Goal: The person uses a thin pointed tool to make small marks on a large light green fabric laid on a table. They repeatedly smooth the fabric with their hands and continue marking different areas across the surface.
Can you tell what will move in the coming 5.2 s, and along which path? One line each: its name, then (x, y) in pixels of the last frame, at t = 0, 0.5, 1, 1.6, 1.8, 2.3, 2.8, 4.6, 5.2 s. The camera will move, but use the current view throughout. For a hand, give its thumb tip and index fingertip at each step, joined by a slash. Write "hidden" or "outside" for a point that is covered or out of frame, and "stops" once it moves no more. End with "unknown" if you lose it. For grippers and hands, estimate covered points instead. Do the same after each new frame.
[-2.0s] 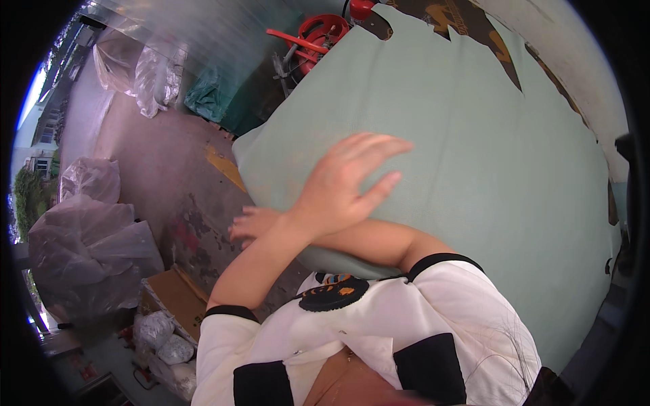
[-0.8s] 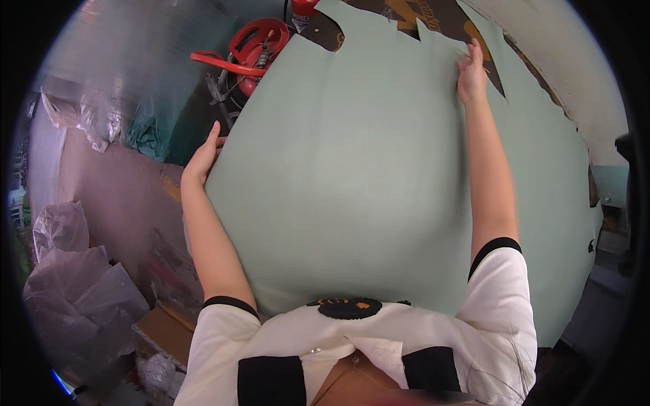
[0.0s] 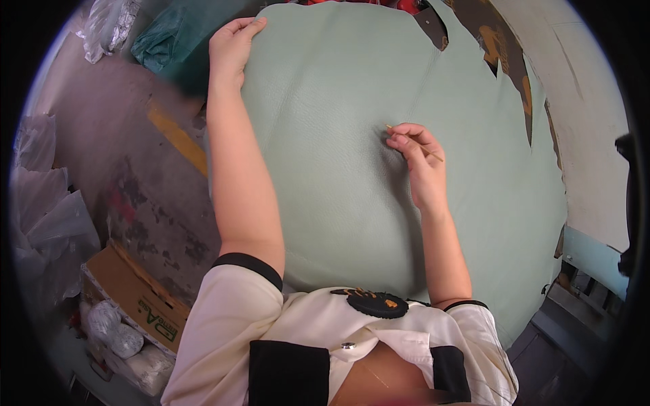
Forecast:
large light green fabric sheet: (406, 167) (414, 169) (419, 167) (424, 170) (423, 170) (418, 167) (420, 158) (432, 160) (440, 166)
thin gold pointed marking tool: (401, 135) (384, 152) (379, 141) (393, 142) (404, 140) (376, 155) hidden (424, 71) (460, 99)
left hand: (264, 22)/(262, 24) (264, 21)/(263, 23) (263, 20)/(263, 23) (264, 20)/(263, 23) (264, 20)/(263, 24) (267, 19)/(267, 23) (259, 11)/(265, 11) (246, 16)/(256, 14) (245, 14)/(250, 14)
right hand: (401, 139)/(395, 134) (371, 146)/(373, 145) (367, 138)/(370, 136) (383, 138)/(386, 136) (393, 137)/(395, 137) (364, 152)/(364, 151) (287, 192)/(273, 166) (424, 59)/(411, 70) (458, 86)/(450, 95)

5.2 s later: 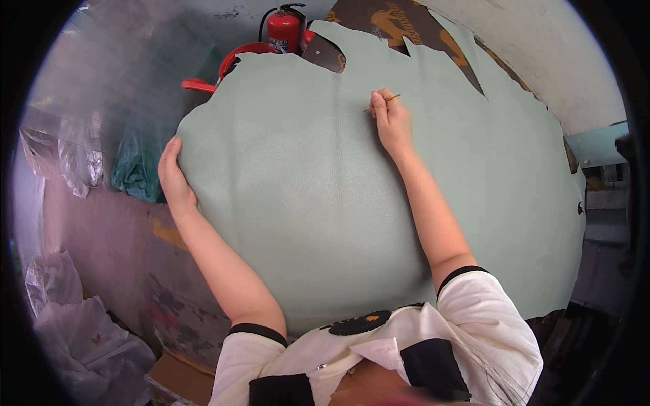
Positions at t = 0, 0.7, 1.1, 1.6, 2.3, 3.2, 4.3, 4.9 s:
large light green fabric sheet: (401, 173) (399, 174) (390, 170) (390, 172) (395, 170) (411, 169) (409, 171) (434, 167)
thin gold pointed marking tool: (383, 103) (403, 73) (363, 87) (350, 78) (344, 75) (397, 91) (479, 130) (496, 142)
left hand: (174, 140)/(180, 134) (188, 131)/(189, 131) (188, 129)/(192, 121) (195, 128)/(199, 123) (189, 129)/(192, 122) (196, 138)/(193, 139) (192, 140)/(190, 142) (457, 314)/(449, 323)
right hand: (373, 94)/(373, 105) (396, 62)/(385, 72) (352, 77)/(352, 91) (341, 66)/(331, 82) (349, 65)/(332, 71) (391, 83)/(388, 92) (478, 122)/(470, 130) (497, 134)/(486, 136)

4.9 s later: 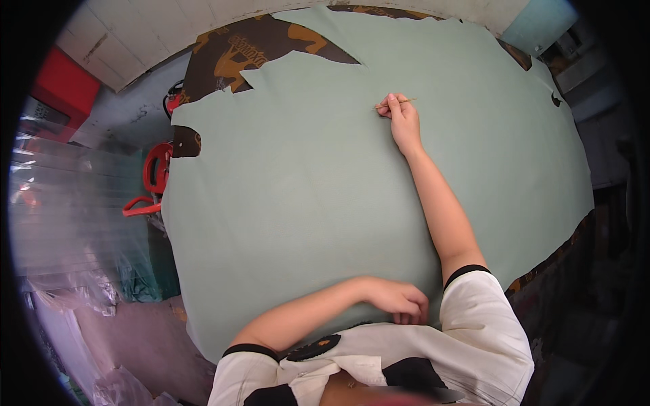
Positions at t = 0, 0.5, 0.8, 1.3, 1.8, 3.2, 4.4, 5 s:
thin gold pointed marking tool: (396, 104) (420, 81) (389, 32) (351, 14) (388, 40) (366, 26) (394, 78) (394, 75)
left hand: (422, 315)/(421, 324) (462, 304)/(468, 297) (466, 295)/(473, 287) (455, 283)/(463, 277) (465, 286)/(474, 272) (470, 283)/(476, 266) (463, 279)/(479, 274) (474, 282)/(482, 278)
right hand: (391, 94)/(382, 104) (413, 74)/(409, 83) (387, 26)/(376, 30) (348, 6)/(346, 15) (381, 32)/(380, 48) (361, 22)/(359, 32) (382, 70)/(385, 85) (384, 69)/(381, 80)

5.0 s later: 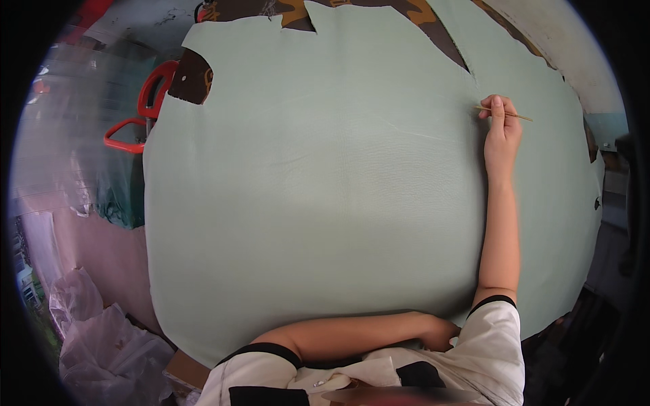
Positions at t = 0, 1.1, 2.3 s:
thin gold pointed marking tool: (503, 113) (402, 82) (351, 123)
left hand: (450, 352)/(458, 348) (459, 352)/(458, 349) (212, 328)/(218, 319)
right hand: (497, 98)/(484, 105) (395, 72)/(377, 76) (333, 120)/(333, 125)

